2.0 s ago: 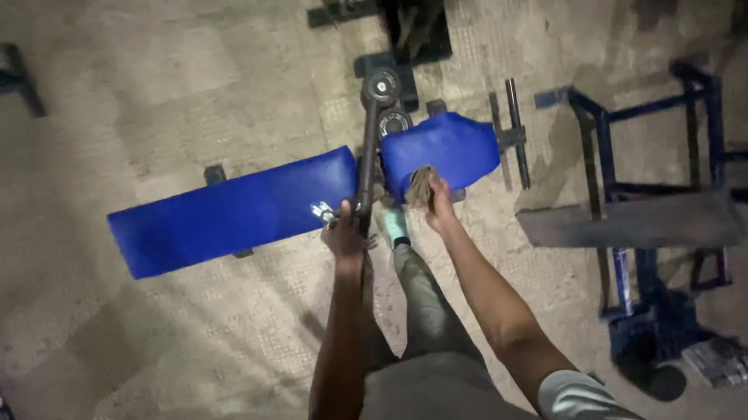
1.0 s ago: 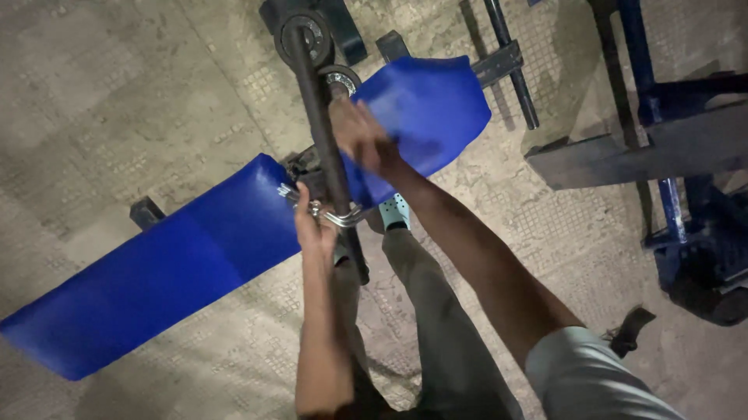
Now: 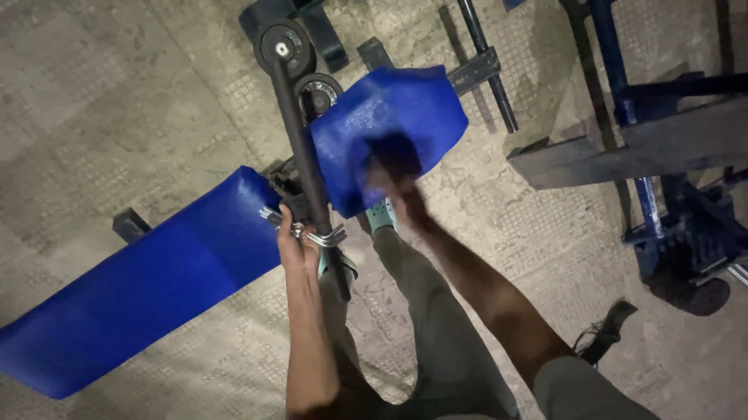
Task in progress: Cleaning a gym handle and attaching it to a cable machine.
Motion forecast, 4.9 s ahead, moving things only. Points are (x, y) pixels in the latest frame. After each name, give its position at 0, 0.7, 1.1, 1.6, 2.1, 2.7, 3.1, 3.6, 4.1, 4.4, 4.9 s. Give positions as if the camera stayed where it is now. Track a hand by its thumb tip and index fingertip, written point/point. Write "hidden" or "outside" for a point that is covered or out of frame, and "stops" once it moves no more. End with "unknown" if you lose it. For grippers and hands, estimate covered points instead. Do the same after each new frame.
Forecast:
brown cleaning cloth: (380, 171) (320, 112) (357, 187) (446, 102) (340, 243) (353, 256) (242, 258) (317, 268) (291, 287) (256, 305) outside
black straight bar handle with shackle: (311, 181) (316, 189) (307, 192) (313, 202) (274, 239) (227, 223) (225, 219) (224, 225) (219, 241) (221, 265) (221, 265)
bunch of L-shaped steel pins: (304, 231) (311, 236) (301, 239) (308, 246) (279, 283) (226, 259) (203, 256) (167, 252) (163, 265) (179, 294) (179, 294)
dark metal carabiner: hidden hidden hidden hidden hidden hidden hidden hidden (169, 252) (184, 260) (184, 260)
left hand: (282, 206)/(291, 208) (290, 212)/(296, 217) (280, 215)/(287, 222) (286, 225)/(295, 225) (249, 267)/(256, 269) (207, 242)/(217, 249) (204, 237)/(218, 251) (182, 232)/(160, 243) (207, 263)/(141, 266) (215, 300)/(142, 293) outside
right hand: (385, 180)/(379, 159) (344, 92)/(326, 91) (382, 179)/(364, 170) (431, 109)/(440, 94) (340, 247)/(330, 235) (349, 256)/(345, 254) (244, 262)/(240, 250) (314, 271)/(309, 261) (289, 290)/(286, 278) (254, 308)/(252, 291) outside/(220, 411)

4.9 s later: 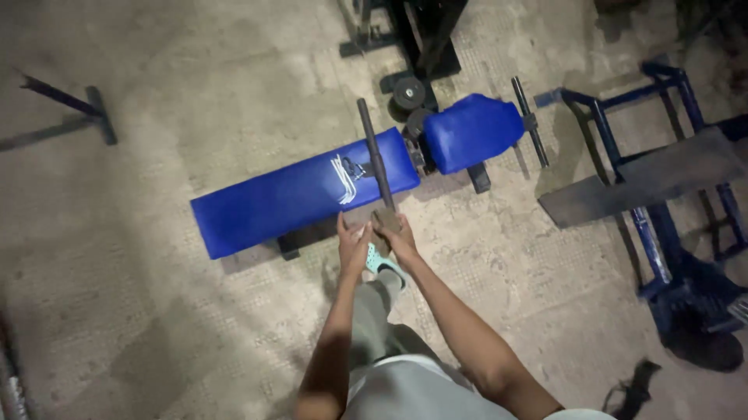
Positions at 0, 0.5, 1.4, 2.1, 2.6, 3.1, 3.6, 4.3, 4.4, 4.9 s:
brown cleaning cloth: (385, 226) (338, 274) (274, 248) (254, 191) (313, 180) (363, 149) (371, 163) (351, 183) (346, 184) (331, 195)
left hand: (370, 225)/(340, 212) (323, 261)/(329, 260) (283, 259)/(278, 239) (247, 177)/(250, 168) (300, 174)/(308, 163) (343, 124)/(350, 126) (341, 152)/(342, 149) (317, 165)/(324, 164) (306, 167)/(312, 168) (287, 177)/(287, 173)
right hand: (379, 227)/(387, 214) (342, 261)/(336, 255) (270, 247)/(273, 240) (239, 199)/(262, 195) (317, 192)/(329, 194) (378, 171)/(386, 174) (370, 201)/(373, 204) (339, 226)/(345, 227) (334, 232)/(338, 232) (318, 239)/(319, 241)

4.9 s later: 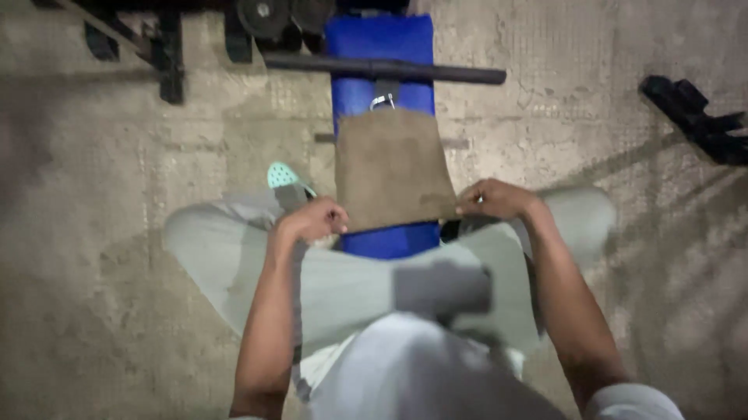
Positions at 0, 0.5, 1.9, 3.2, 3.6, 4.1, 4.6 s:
brown cleaning cloth: (393, 170) (383, 140) (366, 130) (336, 213) (325, 204) (337, 196) (363, 178)
dark metal carabiner: (349, 131) (349, 131) (349, 131) (349, 131) (349, 131) (344, 132) (374, 126)
left hand: (342, 229)/(335, 227) (331, 136)/(333, 127) (306, 126)/(305, 124) (329, 162)/(359, 160) (323, 145)/(329, 138) (351, 126)/(354, 127) (366, 122)/(372, 122)
right hand: (461, 210)/(459, 210) (450, 134)/(455, 143) (461, 106)/(451, 99) (322, 258)/(314, 250) (336, 230)/(327, 224) (364, 204)/(353, 198) (376, 136)/(380, 123)

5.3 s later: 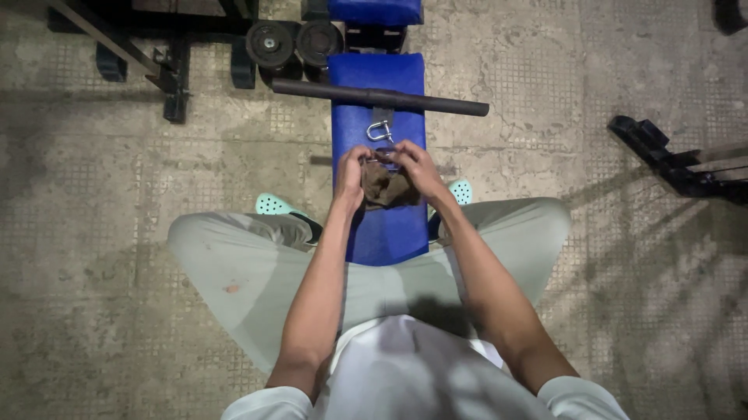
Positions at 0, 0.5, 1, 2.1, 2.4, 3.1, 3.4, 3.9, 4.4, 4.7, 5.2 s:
brown cleaning cloth: (388, 188) (388, 188) (388, 188) (388, 188) (388, 188) (388, 188) (378, 181) (381, 182) (394, 179) (404, 171) (432, 189)
dark metal carabiner: (383, 155) (390, 174) (391, 147) (391, 145) (387, 143) (394, 130) (385, 135) stops
left hand: (364, 150)/(368, 156) (355, 146)/(357, 151) (365, 146)/(370, 160) (385, 149)/(391, 143) (390, 151)/(392, 148) (354, 154)/(361, 162) (363, 171)/(344, 160) (362, 198)/(361, 177) (356, 174)/(358, 170) (365, 158)/(383, 141) (390, 170)/(407, 152)
right hand: (394, 155)/(394, 156) (387, 179)/(384, 167) (404, 146)/(399, 157) (401, 140)/(401, 157) (398, 138)/(399, 151) (403, 129)/(402, 144) (389, 133)/(395, 134) (414, 180)/(403, 151) (462, 158)/(454, 147) (452, 151)/(450, 136) (416, 164)/(393, 151)

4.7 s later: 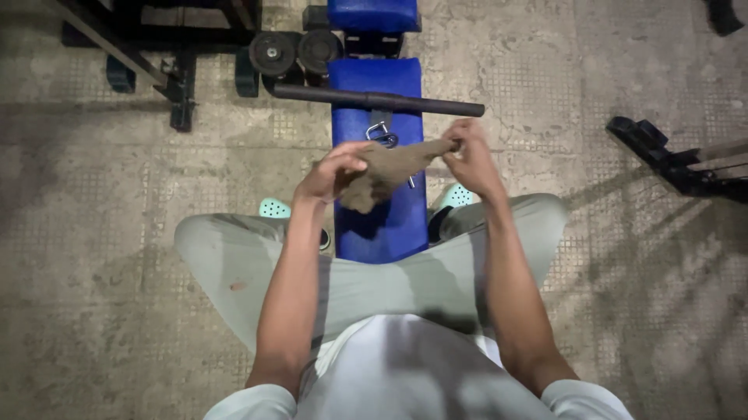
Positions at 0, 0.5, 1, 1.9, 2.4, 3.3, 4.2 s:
brown cleaning cloth: (386, 169) (396, 179) (404, 181) (383, 175) (377, 184) (378, 201) (422, 190)
left hand: (360, 164)/(378, 147) (384, 173)/(401, 156) (385, 190)/(384, 169) (365, 178)/(357, 168) (356, 176)/(352, 169) (373, 214)/(379, 202) (364, 172)/(364, 168)
right hand: (446, 155)/(444, 141) (411, 168)/(389, 156) (390, 158)/(380, 108) (405, 181)/(400, 175) (407, 178)/(405, 176) (378, 203)/(374, 199) (441, 178)/(422, 172)

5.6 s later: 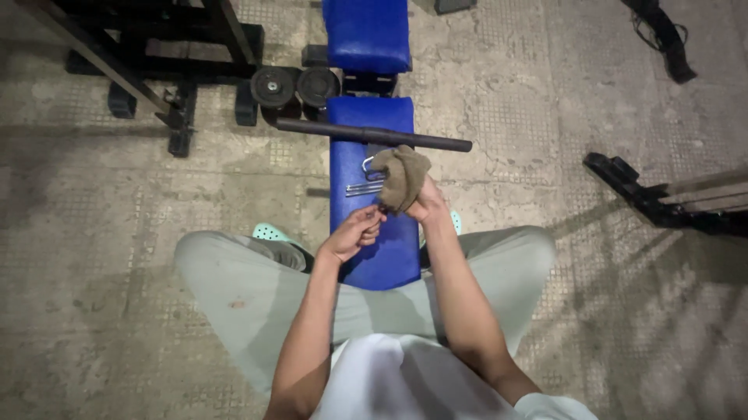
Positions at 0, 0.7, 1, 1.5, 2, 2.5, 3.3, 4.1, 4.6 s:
brown cleaning cloth: (400, 176) (406, 174) (403, 167) (393, 176) (382, 204) (390, 228) (393, 223) (391, 225) (380, 208)
single L-shaped steel pin: (383, 210) (385, 208) (383, 204) (377, 211) (373, 207) (370, 202) (368, 189) (359, 193) (363, 196)
left hand: (380, 215)/(383, 222) (380, 212)/(381, 224) (380, 210)/(388, 216) (380, 214)/(385, 226) (364, 215)/(368, 224) (361, 199)/(368, 192) (351, 183)/(351, 178) (336, 187)/(336, 183) (365, 198)/(366, 191)
right hand: (407, 154)/(391, 155) (420, 154)/(403, 154) (413, 144)/(399, 145) (404, 169)/(390, 166) (383, 189)/(373, 192) (386, 221)/(374, 208) (388, 211)/(375, 217) (389, 211)/(380, 219) (377, 193)/(377, 207)

